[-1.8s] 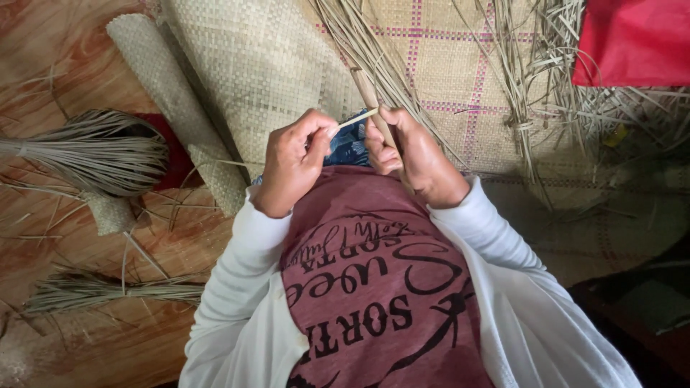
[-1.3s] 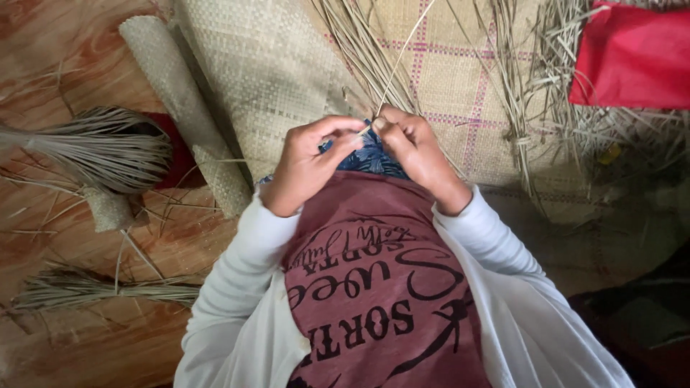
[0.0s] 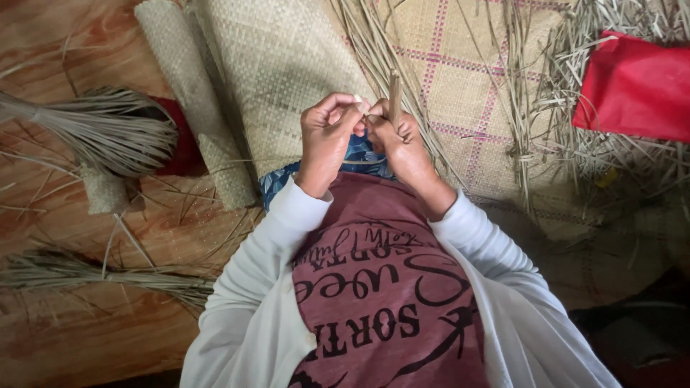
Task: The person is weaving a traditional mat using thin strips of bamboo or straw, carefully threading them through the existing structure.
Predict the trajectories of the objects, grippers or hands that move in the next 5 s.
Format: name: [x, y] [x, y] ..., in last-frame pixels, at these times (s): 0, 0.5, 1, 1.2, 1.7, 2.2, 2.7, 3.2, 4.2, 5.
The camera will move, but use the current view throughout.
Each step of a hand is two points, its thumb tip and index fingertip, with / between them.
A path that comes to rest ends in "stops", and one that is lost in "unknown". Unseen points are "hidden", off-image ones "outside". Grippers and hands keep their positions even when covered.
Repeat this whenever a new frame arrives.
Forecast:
flat bamboo scraper stick: [395, 106] [393, 109] [394, 118] [385, 121] [370, 142] [428, 126] [418, 111] [440, 91] [401, 96] [399, 129]
thin pale straw strip: [364, 114] [364, 115] [357, 98] [358, 72] [332, 100] [416, 93] [398, 84] [403, 84] [396, 87] [378, 122]
left hand: [361, 107]/[363, 106] [361, 104]/[362, 103] [354, 81]/[353, 79] [350, 60]/[344, 61] outside outside [394, 93]/[400, 81] [393, 101]/[394, 105] [380, 104]/[391, 101] [349, 132]/[356, 144]
right hand: [370, 121]/[363, 129] [366, 120]/[362, 129] [369, 126]/[364, 135] [369, 136]/[362, 135] [353, 148]/[352, 149] [415, 116]/[403, 126] [396, 105]/[392, 107] [406, 86]/[407, 87] [397, 96]/[388, 111] [408, 113]/[393, 138]

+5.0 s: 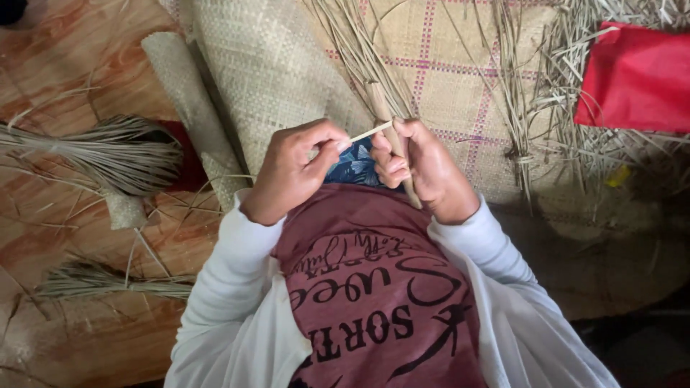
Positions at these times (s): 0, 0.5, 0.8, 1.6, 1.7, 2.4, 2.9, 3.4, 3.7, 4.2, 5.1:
flat bamboo scraper stick: [392, 138] [383, 131] [375, 135] [366, 99] [371, 92] [384, 98] [388, 109] [384, 131] [370, 141] [419, 126] [387, 107]
thin pale straw strip: [369, 133] [375, 138] [373, 135] [319, 109] [331, 96] [352, 102] [353, 97] [341, 97] [333, 104] [386, 95] [381, 109]
left hand: [340, 144]/[346, 155] [350, 162]/[358, 145] [359, 148]/[365, 157] [311, 89]/[324, 71] [320, 87]/[329, 69] [347, 91]/[349, 90] [349, 83]/[349, 78] [325, 49]/[322, 37] [309, 41]/[307, 23] [355, 88]/[359, 79] [376, 117]/[386, 121]
right hand: [400, 122]/[387, 147] [385, 136]/[382, 150] [375, 140]/[374, 154] [331, 122]/[325, 104] [335, 112]/[328, 104] [360, 108]/[359, 116] [362, 113]/[362, 122] [363, 141]/[360, 149] [359, 160]/[353, 158] [388, 127]/[383, 138] [393, 112]/[396, 115]

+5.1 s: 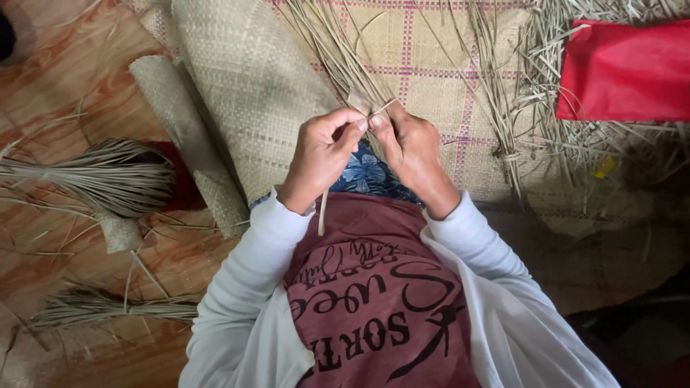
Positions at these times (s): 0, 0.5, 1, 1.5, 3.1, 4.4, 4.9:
flat bamboo scraper stick: [372, 116] [399, 168] [419, 147] [422, 180] hidden [354, 99] [336, 97]
thin pale straw strip: [367, 119] [372, 149] [390, 142] [391, 161] [359, 155] [426, 101] [477, 107]
left hand: [361, 126]/[371, 129] [347, 156]/[356, 162] [231, 191]/[238, 191] [378, 179]/[383, 188] [310, 178]/[317, 185] [338, 102]/[328, 94] [348, 97]/[342, 98]
right hand: [378, 121]/[382, 123] [407, 135]/[404, 169] [418, 170]/[411, 138] [384, 169]/[386, 172] outside [349, 96]/[347, 117] [334, 106]/[335, 117]

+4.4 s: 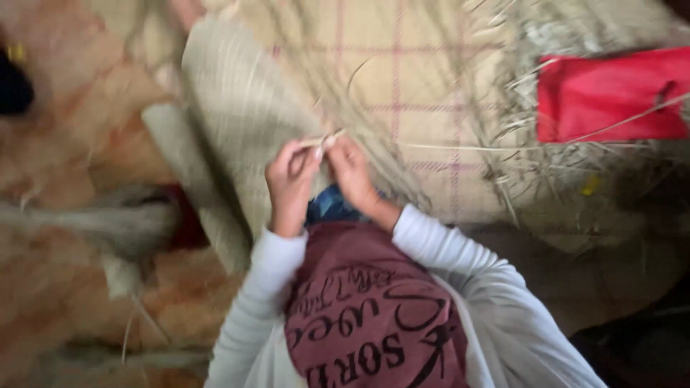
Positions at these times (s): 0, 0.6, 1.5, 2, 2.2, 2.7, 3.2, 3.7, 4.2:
flat bamboo scraper stick: [334, 145] [317, 145] [357, 184] [344, 161] [327, 144] [340, 167] [330, 167] [347, 165] [338, 154]
thin pale straw strip: [399, 143] [447, 145] [358, 146] [350, 143] [334, 144] [326, 149] [330, 150] [303, 151] [287, 164]
left hand: [318, 151]/[310, 144] [328, 146]/[323, 146] [244, 135]/[240, 139] [263, 155]/[291, 140] [309, 160]/[317, 155] [273, 154]/[276, 151] [308, 153]/[327, 161] [272, 155]/[273, 152] [312, 156]/[329, 148]
right hand: [330, 143]/[330, 161] [316, 154]/[319, 163] [365, 145]/[352, 165] [353, 148]/[344, 164] [332, 154]/[326, 163] [347, 150]/[343, 171] [337, 151]/[328, 168] [357, 148]/[349, 166] [339, 161]/[334, 171]

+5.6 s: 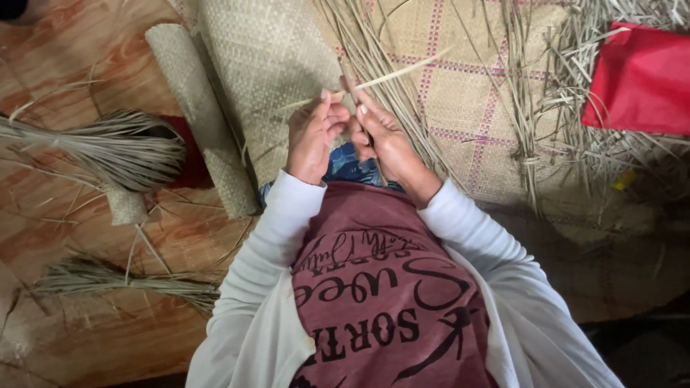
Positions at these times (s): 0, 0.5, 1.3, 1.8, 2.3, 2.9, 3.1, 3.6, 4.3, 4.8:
flat bamboo scraper stick: [362, 116] [466, 98] [479, 162] [450, 160] [492, 159] [466, 122] [455, 130] [439, 134] [539, 112] [546, 110]
thin pale straw strip: [361, 86] [343, 91] [413, 56] hidden hidden hidden hidden hidden hidden hidden
loose bunch of long straw strips: [377, 70] [377, 70] [377, 70] [377, 70] [377, 70] [398, 87] [412, 87] [411, 87] [401, 75] [401, 75]
left hand: [324, 91]/[337, 99] [289, 97]/[302, 99] [223, 36]/[218, 35] [266, 127]/[239, 107] [278, 129]/[259, 105] [425, 126]/[442, 116] [441, 136]/[430, 143] [430, 140]/[427, 144] [437, 129]/[440, 130] [435, 127]/[439, 127]
right hand: [363, 106]/[352, 80] [464, 86]/[468, 56] [506, 128]/[514, 114] [442, 165]/[458, 137] [495, 166]/[501, 150] [456, 136]/[458, 137] [442, 150]/[441, 151] [438, 149]/[446, 148] [534, 119]/[537, 117] [537, 120]/[540, 127]

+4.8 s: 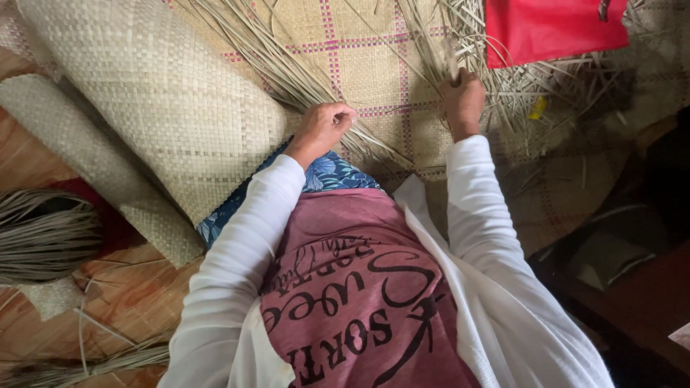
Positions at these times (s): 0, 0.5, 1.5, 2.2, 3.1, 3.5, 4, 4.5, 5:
flat bamboo scraper stick: [454, 69] [427, 110] [353, 117] [362, 127] [350, 121] [330, 125] [339, 140] [321, 135] [329, 150]
thin pale straw strip: [440, 70] [409, 73] [353, 106] [329, 123] [319, 97] [324, 118] [323, 138] [319, 132] [312, 150]
left hand: [351, 117]/[355, 116] [357, 117]/[360, 112] [339, 120]/[343, 120] [299, 138]/[306, 146] [308, 117]/[319, 115] [312, 129]/[323, 133] [302, 148]/[316, 155] [293, 158]/[300, 148] [293, 165]/[302, 171]
right hand: [449, 81]/[454, 87] [408, 92]/[407, 91] [347, 118]/[353, 121] [360, 105]/[357, 130] [353, 110]/[337, 128] [325, 123]/[326, 137] [338, 123]/[339, 149] [324, 138]/[329, 152] [323, 134]/[328, 161]

